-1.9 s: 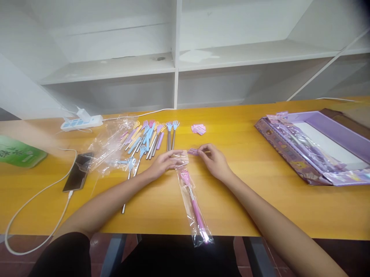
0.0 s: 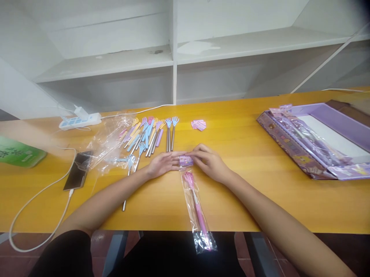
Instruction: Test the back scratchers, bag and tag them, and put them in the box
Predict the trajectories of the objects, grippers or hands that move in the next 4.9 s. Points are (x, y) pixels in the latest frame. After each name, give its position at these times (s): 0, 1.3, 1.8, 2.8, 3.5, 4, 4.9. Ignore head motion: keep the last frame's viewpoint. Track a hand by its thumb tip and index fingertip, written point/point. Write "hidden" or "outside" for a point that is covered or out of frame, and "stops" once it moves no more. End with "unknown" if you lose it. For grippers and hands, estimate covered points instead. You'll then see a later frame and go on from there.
pink back scratcher in clear bag: (197, 206) (197, 207) (197, 210) (186, 205) (185, 205) (185, 211) (185, 212)
left hand: (172, 151)/(188, 153) (174, 152)/(189, 153) (176, 153)/(190, 152) (183, 160)/(184, 158) (179, 163)/(181, 164) (183, 166)/(173, 167) (184, 167)/(177, 160)
right hand: (193, 157)/(184, 156) (193, 161)/(187, 151) (188, 162)/(188, 151) (189, 158)/(188, 159) (191, 158)/(193, 167) (187, 161)/(187, 158) (184, 170)/(186, 171)

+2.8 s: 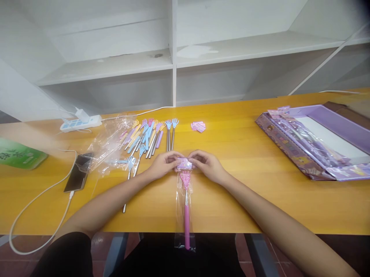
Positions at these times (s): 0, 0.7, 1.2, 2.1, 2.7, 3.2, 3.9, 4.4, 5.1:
pink back scratcher in clear bag: (186, 206) (185, 206) (185, 212) (185, 214) (186, 213) (186, 211) (186, 207) (187, 180) (265, 152)
small pink-purple paper tag: (184, 165) (185, 165) (185, 168) (185, 167) (184, 166) (183, 166) (185, 163) (177, 143) (251, 120)
left hand: (183, 162)/(184, 159) (179, 164)/(181, 165) (183, 168)/(174, 168) (185, 169)/(178, 161) (184, 174)/(182, 164) (182, 174)/(182, 164) (183, 169)/(181, 159) (183, 159)/(180, 162) (185, 166)/(187, 171)
right hand: (189, 160)/(188, 160) (191, 159)/(193, 168) (187, 162)/(187, 159) (184, 171)/(186, 172) (184, 174)/(186, 171) (186, 174)/(186, 172) (186, 167)/(190, 168) (189, 160)/(190, 152) unknown

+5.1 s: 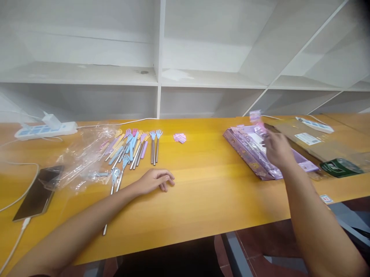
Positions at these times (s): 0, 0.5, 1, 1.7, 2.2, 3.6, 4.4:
pink back scratcher in clear bag: (232, 161) (260, 148) hidden hidden hidden hidden hidden
small pink-purple paper tag: (221, 135) (242, 128) stops
telescopic back scratcher with purple claw: (136, 152) (136, 152) (136, 152) (136, 152) (138, 152) (178, 158) (178, 161)
left hand: (170, 176)/(172, 181) (171, 178)/(172, 182) (169, 181)/(171, 184) (139, 156)/(137, 153) (137, 156)/(135, 157) (148, 159)/(151, 155) (141, 158)/(145, 150)

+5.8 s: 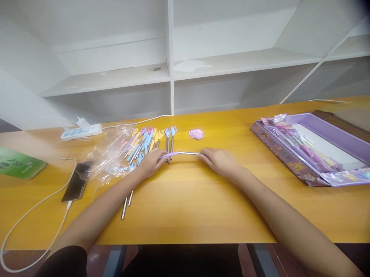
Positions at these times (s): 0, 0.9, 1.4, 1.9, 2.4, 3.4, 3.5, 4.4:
telescopic back scratcher with purple claw: (196, 154) (198, 152) (195, 150) (195, 152) (195, 155) (194, 162) (194, 163) (191, 167)
purple handle sleeve: (168, 155) (166, 154) (163, 150) (166, 153) (169, 156) (174, 162) (174, 163) (176, 167)
left hand: (167, 158)/(168, 156) (164, 157)/(166, 155) (157, 149)/(155, 151) (161, 155)/(158, 158) (163, 158)/(161, 158) (169, 165)/(168, 164) (169, 165)/(168, 165) (172, 170)/(171, 168)
right hand: (200, 156)/(203, 159) (208, 152)/(210, 153) (209, 150)/(206, 152) (211, 151)/(204, 150) (210, 153)/(202, 152) (204, 160)/(197, 158) (204, 161)/(195, 159) (202, 166)/(191, 162)

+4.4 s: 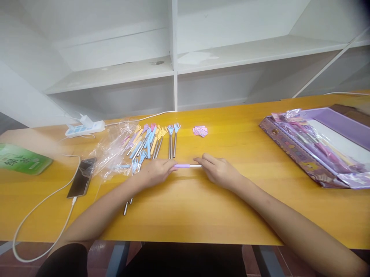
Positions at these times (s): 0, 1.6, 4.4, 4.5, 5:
telescopic back scratcher with purple claw: (194, 165) (187, 164) (230, 192) (225, 190) (212, 182)
left hand: (175, 168)/(174, 166) (177, 169)/(175, 170) (126, 185)/(129, 184) (134, 185)/(134, 184) (183, 185)/(178, 181)
right hand: (206, 164)/(195, 160) (192, 162)/(194, 168) (306, 187)/(320, 196) (298, 183)/(311, 193) (237, 172)/(243, 187)

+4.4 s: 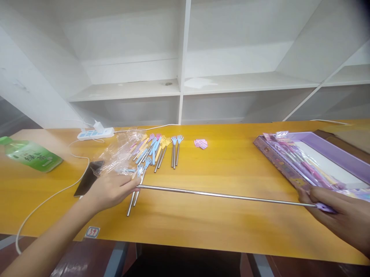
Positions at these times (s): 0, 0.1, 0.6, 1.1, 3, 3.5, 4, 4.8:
telescopic back scratcher with purple claw: (227, 196) (223, 195) (212, 187) (197, 193) (213, 182) (222, 187) (217, 174) (193, 178)
purple handle sleeve: hidden hidden hidden hidden hidden (132, 174) (141, 165) (171, 173)
left hand: (136, 185)/(138, 184) (143, 185)/(143, 185) (186, 188)/(181, 185) (193, 195)/(185, 194) (127, 165)/(131, 170) (127, 168)/(131, 170) (136, 161)/(136, 165) (179, 177)/(181, 179)
right hand: (291, 196)/(305, 207) (284, 193)/(297, 204) (233, 179)/(238, 193) (207, 188)/(209, 196) unknown

